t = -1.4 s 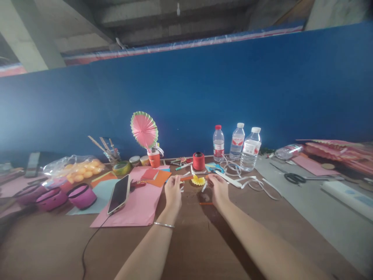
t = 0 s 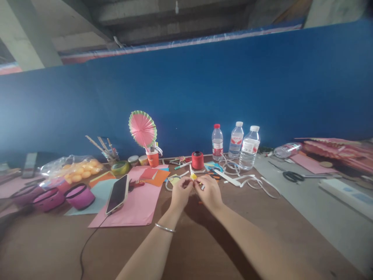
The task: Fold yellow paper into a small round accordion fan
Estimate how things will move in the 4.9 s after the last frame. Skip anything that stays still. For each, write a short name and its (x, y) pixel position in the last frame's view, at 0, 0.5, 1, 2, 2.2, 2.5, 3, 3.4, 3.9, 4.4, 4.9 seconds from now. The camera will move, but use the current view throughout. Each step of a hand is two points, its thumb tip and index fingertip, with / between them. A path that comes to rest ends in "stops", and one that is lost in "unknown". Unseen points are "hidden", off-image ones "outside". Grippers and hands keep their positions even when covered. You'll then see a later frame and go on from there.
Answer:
orange paper strip: hidden hidden hidden hidden hidden (189, 179) (188, 184) (193, 191) (192, 191) (185, 186) (187, 185)
left hand: (192, 183)/(194, 183) (193, 185)/(195, 184) (192, 184)/(195, 184) (194, 185)/(196, 184) (194, 184)/(195, 184) (185, 178)/(185, 178) (184, 178)/(183, 177) (192, 182)/(193, 178) (192, 182)/(192, 179) (184, 178)/(183, 176) (186, 179)/(184, 178)
right hand: (197, 183)/(195, 183) (197, 183)/(195, 184) (198, 181)/(195, 183) (198, 184)/(197, 185) (199, 182)/(198, 184) (208, 176)/(207, 179) (208, 174)/(209, 175) (197, 181)/(195, 176) (198, 182)/(194, 180) (200, 182)/(195, 178) (193, 191)/(188, 187)

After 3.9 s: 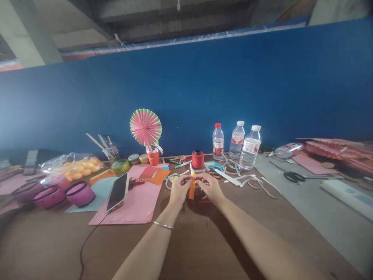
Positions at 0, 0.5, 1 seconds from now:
orange paper strip: (192, 190) (185, 185) (187, 184)
left hand: (192, 181)/(192, 178) (185, 177)/(184, 175) (186, 178)/(185, 177)
right hand: (198, 181)/(194, 179) (201, 181)/(195, 177) (193, 190)/(188, 186)

